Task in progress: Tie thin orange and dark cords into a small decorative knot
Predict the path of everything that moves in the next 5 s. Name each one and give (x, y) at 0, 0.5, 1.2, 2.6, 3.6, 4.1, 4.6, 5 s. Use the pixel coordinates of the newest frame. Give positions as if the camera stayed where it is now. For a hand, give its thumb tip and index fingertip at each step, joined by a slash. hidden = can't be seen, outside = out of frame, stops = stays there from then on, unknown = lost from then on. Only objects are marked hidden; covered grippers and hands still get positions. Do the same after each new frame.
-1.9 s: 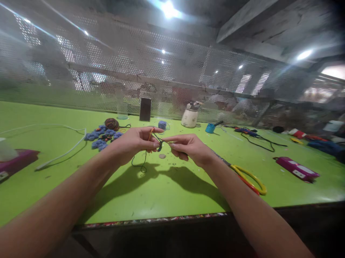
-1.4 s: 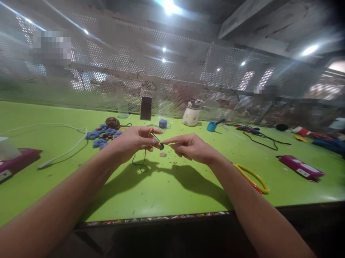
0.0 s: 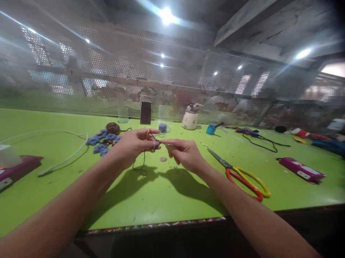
green-handled crochet hook: hidden hidden (167, 145) (172, 154) (171, 154) (168, 148) (168, 148) (170, 152)

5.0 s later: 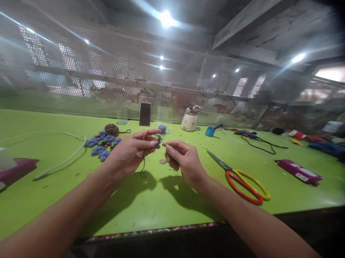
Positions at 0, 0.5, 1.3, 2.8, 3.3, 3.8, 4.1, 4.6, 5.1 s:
green-handled crochet hook: (170, 154) (169, 149) (180, 148) (183, 148) (175, 149) (176, 149) (180, 156) (175, 147) (174, 149)
small knotted piece of dark and orange cord: (158, 144) (157, 145) (158, 145) (154, 142) (159, 145) (164, 145) (166, 148) (167, 147) (167, 150)
left hand: (158, 144)/(160, 131) (158, 145)/(162, 134) (157, 144)/(161, 131) (152, 144)/(154, 136) (157, 146)/(153, 147) (163, 148)/(160, 142) (168, 152)/(164, 125) (169, 151)/(161, 122) (164, 146)/(161, 128)
right hand: (166, 147)/(164, 148) (166, 147)/(163, 148) (173, 146)/(167, 145) (172, 147)/(167, 148) (171, 144)/(168, 146) (172, 144)/(165, 140) (171, 146)/(163, 137) (167, 149)/(168, 146) (167, 152)/(169, 153)

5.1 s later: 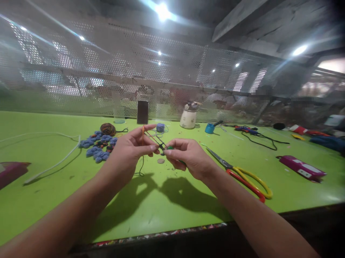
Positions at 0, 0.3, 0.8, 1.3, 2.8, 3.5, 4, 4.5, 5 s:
green-handled crochet hook: (171, 149) (171, 150) (169, 153) (169, 156) (161, 146) (162, 129) (160, 130) (162, 126) (165, 126)
small knotted piece of dark and orange cord: (163, 150) (163, 152) (162, 157) (161, 161) (157, 155) (157, 145) stops
left hand: (160, 147)/(157, 126) (160, 147)/(158, 128) (166, 148)/(164, 134) (166, 156)/(165, 139) (160, 151)/(160, 138) (155, 140)/(148, 127) (156, 143)/(148, 132) (155, 140)/(150, 129) (156, 139)/(152, 130)
right hand: (163, 152)/(166, 153) (164, 155)/(167, 154) (164, 160)/(167, 160) (165, 159)/(163, 158) (166, 150)/(161, 150) (155, 148)/(157, 155) (158, 147)/(161, 154) (165, 152)/(158, 149) (163, 157)/(159, 151)

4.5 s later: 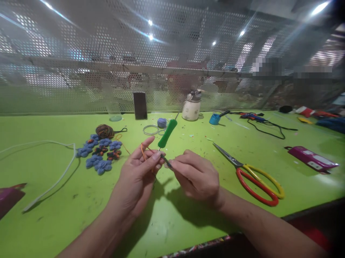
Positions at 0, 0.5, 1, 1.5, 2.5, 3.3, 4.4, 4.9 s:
green-handled crochet hook: (168, 133) (172, 135) (178, 137) (177, 137) (177, 140) (170, 155) (180, 163) (182, 160)
left hand: (162, 154)/(153, 137) (163, 154)/(156, 139) (167, 155)/(160, 138) (166, 156)/(160, 140) (165, 153)/(159, 140) (169, 157)/(164, 142) (172, 166)/(157, 134) (170, 161)/(158, 137)
right hand: (175, 167)/(167, 168) (173, 173)/(168, 170) (175, 168)/(173, 169) (176, 172)/(169, 173) (170, 170)/(168, 172) (177, 162)/(169, 154) (176, 168)/(160, 157) (177, 165)/(165, 157)

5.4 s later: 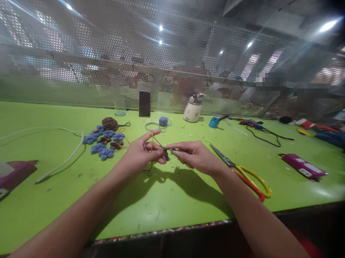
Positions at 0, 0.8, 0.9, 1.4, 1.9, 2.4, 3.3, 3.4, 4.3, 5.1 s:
green-handled crochet hook: (177, 150) (178, 151) (178, 151) (178, 152) (181, 150) (178, 152) (184, 149) (185, 148) (180, 147) (174, 153)
small knotted piece of dark and orange cord: (166, 155) (172, 158) (172, 158) (172, 158) (177, 157) (173, 158) (181, 155) (181, 154) (174, 152) (168, 158)
left hand: (169, 151)/(161, 131) (171, 152)/(168, 129) (170, 152)/(167, 128) (168, 149)/(167, 129) (164, 147)/(165, 126) (160, 153)/(166, 134) (147, 132)/(144, 142) (141, 128)/(135, 144) (160, 142)/(164, 127) (161, 147)/(166, 140)
right hand: (173, 154)/(164, 149) (170, 154)/(175, 159) (171, 155)/(177, 160) (170, 158)/(175, 160) (174, 156)/(176, 159) (172, 157)/(176, 160) (179, 156)/(181, 156) (179, 156)/(181, 155) (172, 153)/(174, 154) (167, 157)/(168, 159)

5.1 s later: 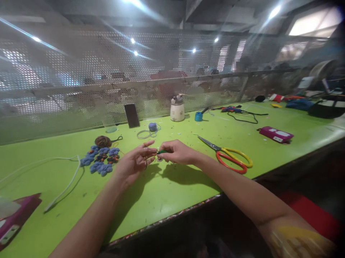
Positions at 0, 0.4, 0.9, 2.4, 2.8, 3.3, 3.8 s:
small knotted piece of dark and orange cord: (160, 157) (158, 156) (159, 155) (157, 157) (157, 156) (156, 156) (153, 155)
left hand: (151, 149)/(154, 143) (160, 153)/(147, 135) (160, 154)/(145, 135) (160, 154)/(144, 134) (159, 154)/(146, 136) (158, 152)/(150, 141) (156, 152)/(151, 144)
right hand: (158, 157)/(160, 158) (158, 157)/(161, 159) (162, 154)/(154, 152) (164, 154)/(156, 151) (166, 154)/(156, 152) stops

